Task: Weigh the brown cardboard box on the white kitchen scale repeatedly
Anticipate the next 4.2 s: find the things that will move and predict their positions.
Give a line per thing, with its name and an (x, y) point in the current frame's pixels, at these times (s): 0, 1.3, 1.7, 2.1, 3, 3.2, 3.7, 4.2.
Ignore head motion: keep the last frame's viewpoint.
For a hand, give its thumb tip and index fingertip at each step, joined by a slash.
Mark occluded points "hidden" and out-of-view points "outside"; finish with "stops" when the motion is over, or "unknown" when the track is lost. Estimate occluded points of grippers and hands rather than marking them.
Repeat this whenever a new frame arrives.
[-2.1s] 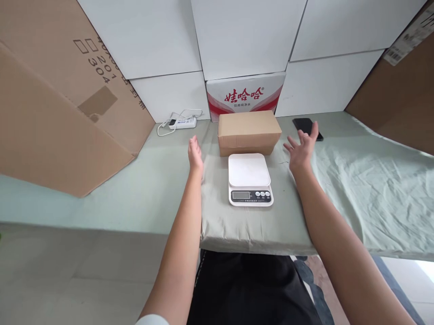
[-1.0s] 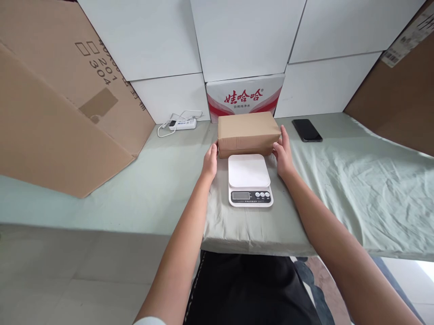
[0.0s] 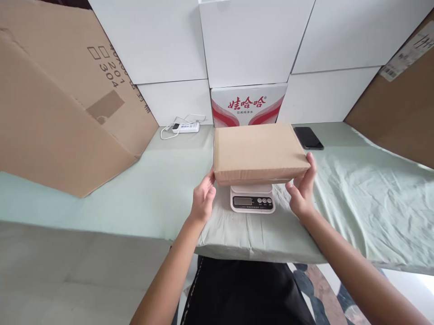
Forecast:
small brown cardboard box: (259, 155) (257, 160) (260, 159) (262, 125) (250, 140) (251, 141) (251, 136) (257, 155)
left hand: (214, 183)/(219, 164) (218, 184)/(220, 164) (219, 186)/(222, 164) (215, 146)/(222, 134) (223, 147)/(221, 140) (216, 146)/(213, 141) (223, 147)/(226, 142) (215, 182)/(220, 161)
right hand: (284, 186)/(306, 153) (295, 179)/(298, 156) (293, 181)/(302, 154) (299, 148)/(306, 119) (275, 147)/(280, 132) (281, 146)/(286, 131) (275, 148)/(282, 128) (281, 188)/(300, 155)

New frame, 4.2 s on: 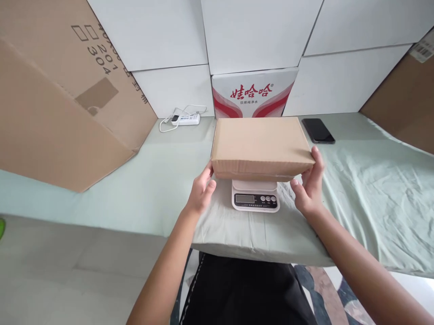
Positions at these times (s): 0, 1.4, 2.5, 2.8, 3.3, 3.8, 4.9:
small brown cardboard box: (261, 150) (263, 155) (256, 131) stops
left hand: (214, 180)/(220, 156) (218, 184)/(218, 159) (230, 144)/(227, 132) (230, 145)/(226, 135) (210, 140)/(206, 134) (220, 143)/(215, 135) (229, 146)/(227, 136)
right hand: (286, 187)/(310, 150) (297, 181)/(311, 151) (283, 142)/(288, 122) (280, 141)/(285, 122) (296, 138)/(298, 125) (289, 140)/(290, 127) (284, 143)/(285, 127)

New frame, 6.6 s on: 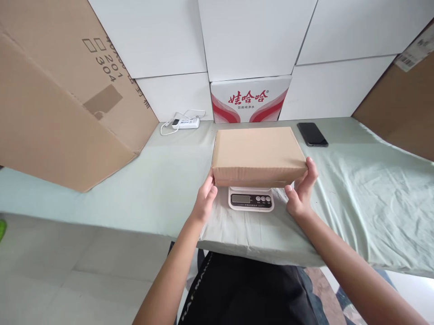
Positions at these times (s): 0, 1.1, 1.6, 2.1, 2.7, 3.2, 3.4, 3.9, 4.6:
small brown cardboard box: (258, 158) (258, 157) (259, 157) (260, 115) (252, 135) (253, 135) (253, 135) (253, 135) (263, 125)
left hand: (215, 184)/(219, 164) (203, 181)/(201, 161) (216, 189)/(218, 168) (226, 139)/(220, 120) (228, 146)/(225, 136) (218, 144)/(223, 139) (219, 144)/(224, 140) (219, 144)/(223, 140) (227, 156)/(228, 140)
right hand: (278, 192)/(302, 159) (308, 182)/(321, 156) (287, 182)/(301, 151) (283, 133)/(301, 104) (269, 143)/(280, 127) (274, 147)/(280, 132) (272, 146)/(275, 133) (272, 145)/(274, 133) (280, 157)/(308, 122)

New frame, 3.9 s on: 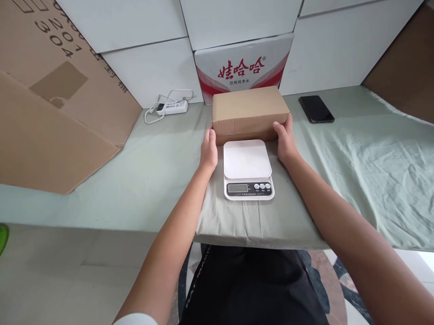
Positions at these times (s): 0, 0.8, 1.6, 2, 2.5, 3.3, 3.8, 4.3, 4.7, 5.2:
small brown cardboard box: (250, 115) (261, 98) (259, 139) (259, 139) (260, 139) (253, 110) (249, 117) stops
left hand: (210, 127)/(217, 123) (219, 141)/(221, 122) (215, 175)/(216, 150) (215, 176)/(219, 156) (209, 176)/(205, 147) (214, 124)/(217, 115) (215, 127)/(218, 123) (214, 127)/(215, 122) (202, 126)/(202, 122) (209, 127)/(210, 122)
right hand: (272, 124)/(274, 110) (283, 136)/(318, 89) (286, 173)/(307, 132) (290, 170)/(309, 131) (296, 168)/(320, 126) (281, 118)/(292, 90) (274, 125)/(282, 102) (273, 127)/(284, 100) (280, 123)/(289, 104) (277, 125)/(284, 105)

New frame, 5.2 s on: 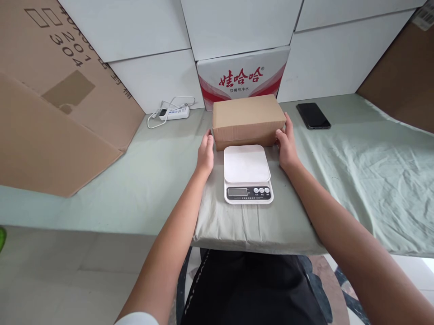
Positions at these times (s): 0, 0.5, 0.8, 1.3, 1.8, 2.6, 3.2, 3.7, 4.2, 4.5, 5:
small brown cardboard box: (248, 122) (248, 121) (250, 113) (257, 142) (253, 145) (254, 145) (253, 144) (252, 94) (245, 122) stops
left hand: (210, 133)/(211, 127) (214, 133)/(218, 128) (212, 133)/(216, 124) (200, 180)/(212, 157) (200, 178)/(211, 156) (205, 176)/(212, 155) (217, 178)/(212, 155) (204, 122)/(207, 119) (213, 130)/(214, 130) stops
right hand: (275, 131)/(282, 112) (276, 133)/(278, 113) (281, 132)/(289, 100) (290, 177)/(313, 138) (289, 174)/(303, 138) (292, 174)/(303, 141) (293, 168)/(300, 136) (281, 122)/(304, 81) (265, 136)/(277, 112) (265, 133)/(277, 108) (266, 133)/(280, 108)

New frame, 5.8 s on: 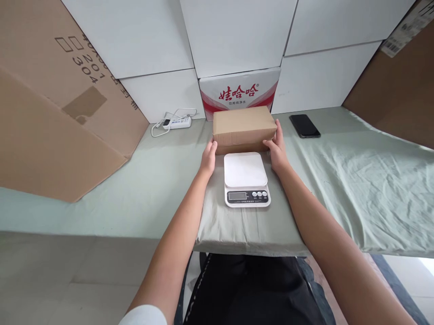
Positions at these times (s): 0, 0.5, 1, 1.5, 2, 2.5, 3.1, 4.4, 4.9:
small brown cardboard box: (244, 130) (256, 139) (253, 152) (252, 151) (250, 119) (245, 129) (245, 130) (255, 150) (256, 149)
left hand: (215, 139)/(218, 136) (215, 169)/(217, 150) (213, 181)/(212, 160) (212, 174)/(215, 156) (214, 131)/(220, 128) (214, 137)/(219, 134) (213, 137)/(220, 136) (204, 174)/(210, 158) (211, 174)/(217, 156)
right hand: (262, 141)/(275, 118) (276, 173)/(305, 130) (272, 182)/(298, 145) (280, 173)/(293, 142) (273, 126)/(286, 102) (265, 136)/(272, 118) (264, 139)/(272, 120) (294, 169)/(313, 137) (291, 167)/(298, 140)

